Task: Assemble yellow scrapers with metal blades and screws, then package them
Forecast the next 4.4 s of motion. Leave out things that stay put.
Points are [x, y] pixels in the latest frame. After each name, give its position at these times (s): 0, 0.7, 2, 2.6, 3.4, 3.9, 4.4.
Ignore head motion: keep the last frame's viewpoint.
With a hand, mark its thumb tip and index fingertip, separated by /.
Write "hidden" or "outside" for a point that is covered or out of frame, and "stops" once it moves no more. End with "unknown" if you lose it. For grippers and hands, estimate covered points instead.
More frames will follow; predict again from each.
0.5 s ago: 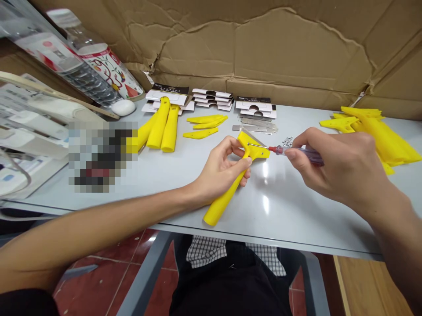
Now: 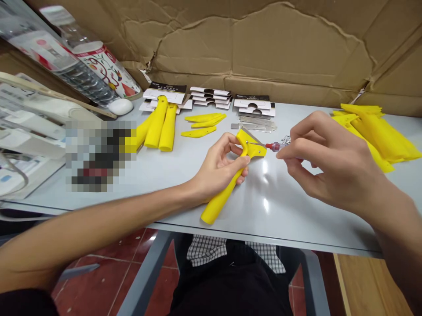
right hand: [291, 155]/[283, 161] [287, 153]/[284, 143] [286, 150]/[290, 149] [286, 149]/[292, 148] [287, 152]/[282, 151] [283, 156]/[278, 152] [278, 147]/[281, 156]

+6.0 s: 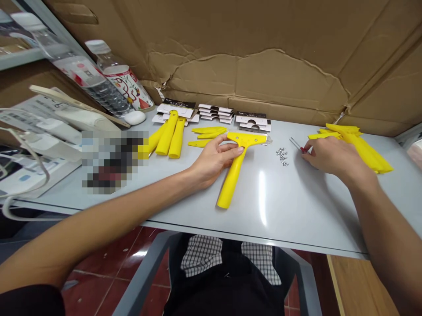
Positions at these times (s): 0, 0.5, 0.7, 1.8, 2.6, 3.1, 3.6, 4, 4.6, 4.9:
yellow scraper with blade: [236, 165] [240, 162] [243, 164] [263, 158] [263, 158] [264, 158] [276, 143] [272, 147] [268, 153] [273, 144]
clear and red screwdriver: hidden [302, 149] [299, 146] [310, 154] stops
black and white packaging card: [251, 118] [251, 118] [251, 118] [252, 118] [252, 112] [242, 137] [241, 128] [255, 164] [249, 156] [252, 150]
left hand: [246, 149]/[237, 140] [248, 147]/[230, 124] [251, 149]/[236, 129] [246, 127]/[243, 115] [247, 122]/[245, 105] [236, 147]/[230, 127] [231, 144]/[232, 126] [244, 175]/[255, 170] [251, 169]/[258, 142] [247, 160]/[251, 152]

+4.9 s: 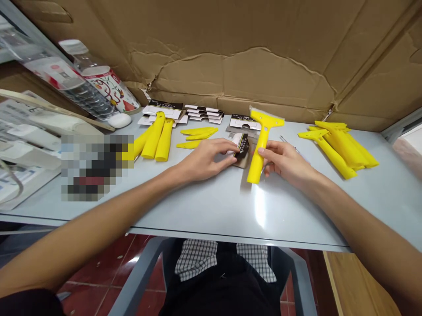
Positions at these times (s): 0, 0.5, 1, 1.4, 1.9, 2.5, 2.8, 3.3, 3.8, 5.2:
yellow scraper with blade: [260, 144] [278, 131] [307, 113] [285, 126] [272, 135] [266, 142] [258, 148] [258, 153] [237, 179] [237, 172]
black and white packaging card: [242, 150] [239, 145] [244, 158] [251, 160] [253, 165] [249, 167] [248, 173] [247, 172] [241, 161] [232, 142]
left hand: [237, 160]/[241, 153] [233, 142]/[228, 133] [232, 155]/[237, 153] [238, 154]/[247, 155] [246, 171]/[244, 155] [245, 159]/[246, 164] [251, 177]/[247, 167] [248, 179]/[242, 160] [243, 166]/[230, 135] [236, 151]/[219, 131]
right hand: [254, 150]/[254, 153] [268, 136]/[268, 139] [288, 117]/[290, 123] [274, 128]/[276, 133] [258, 144]/[261, 145] [250, 151]/[252, 151] [244, 161]/[248, 158] [273, 130]/[276, 131] [255, 145]/[255, 149] [234, 185]/[250, 143]

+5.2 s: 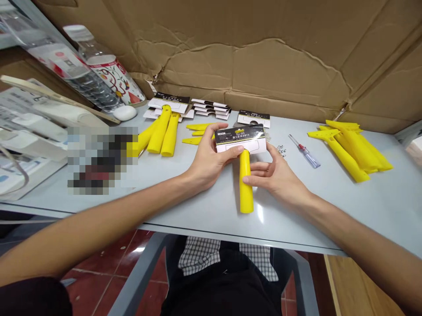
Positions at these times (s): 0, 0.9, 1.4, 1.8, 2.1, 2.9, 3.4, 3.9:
yellow scraper with blade: [245, 170] [247, 168] [258, 184] [248, 183] [246, 179] [249, 174] stops
black and white packaging card: [241, 139] [234, 134] [249, 150] [251, 152] [250, 150] stops
left hand: [246, 149]/[227, 127] [235, 137]/[222, 121] [247, 149]/[240, 138] [242, 151]/[244, 149] [242, 163]/[252, 150] [241, 154]/[245, 136] [232, 180]/[230, 159] [231, 181]/[230, 161]
right hand: [242, 184]/[258, 140] [245, 180]/[259, 134] [263, 149]/[268, 144] [263, 156]/[263, 152] [260, 159]/[260, 153] [262, 163]/[261, 154] [264, 184]/[270, 161] [264, 189]/[271, 167]

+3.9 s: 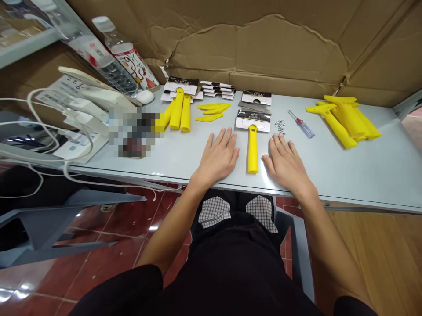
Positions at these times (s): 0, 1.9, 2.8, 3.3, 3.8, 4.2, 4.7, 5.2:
yellow scraper with blade: [253, 144] [185, 117] [192, 117] [191, 104] stops
black and white packaging card: [253, 121] [189, 82] [187, 85] [182, 84] stops
yellow scraper handle: hidden hidden hidden [353, 110] [353, 102] [256, 135] [255, 145] [255, 144]
left hand: [238, 149]/[236, 135] [191, 93]/[184, 84] [201, 101]/[192, 86] [237, 105]/[237, 100] [244, 118]/[246, 116] [249, 117]/[248, 112] [245, 117]/[244, 115] [222, 113]/[225, 114]
right hand: [264, 156]/[271, 139] [266, 158]/[268, 145] [266, 158]/[267, 145] [331, 100]/[343, 100] [338, 109]/[351, 97] [254, 142]/[251, 128] [260, 130]/[260, 130] [309, 88]/[297, 98]

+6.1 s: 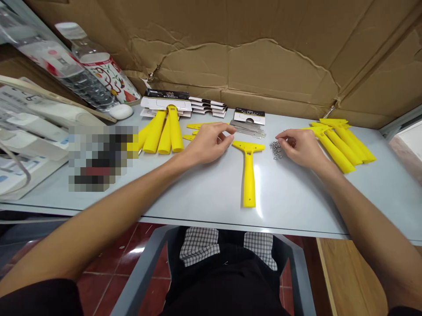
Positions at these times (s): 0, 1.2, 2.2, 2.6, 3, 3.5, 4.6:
metal scraper blade: hidden [244, 127] [248, 126] [248, 133] [251, 137] [251, 136] [253, 132]
left hand: [232, 138]/[236, 134] [234, 142]/[237, 138] [230, 131]/[231, 127] [239, 137]/[234, 130] [239, 139]/[235, 133] [239, 139]/[242, 139] [237, 134]/[240, 132]
right hand: [281, 141]/[275, 142] [255, 131]/[255, 131] [267, 126]/[264, 129] [263, 143]/[261, 139] [264, 142]/[266, 137] [264, 140]/[266, 140] [267, 138]/[273, 136]

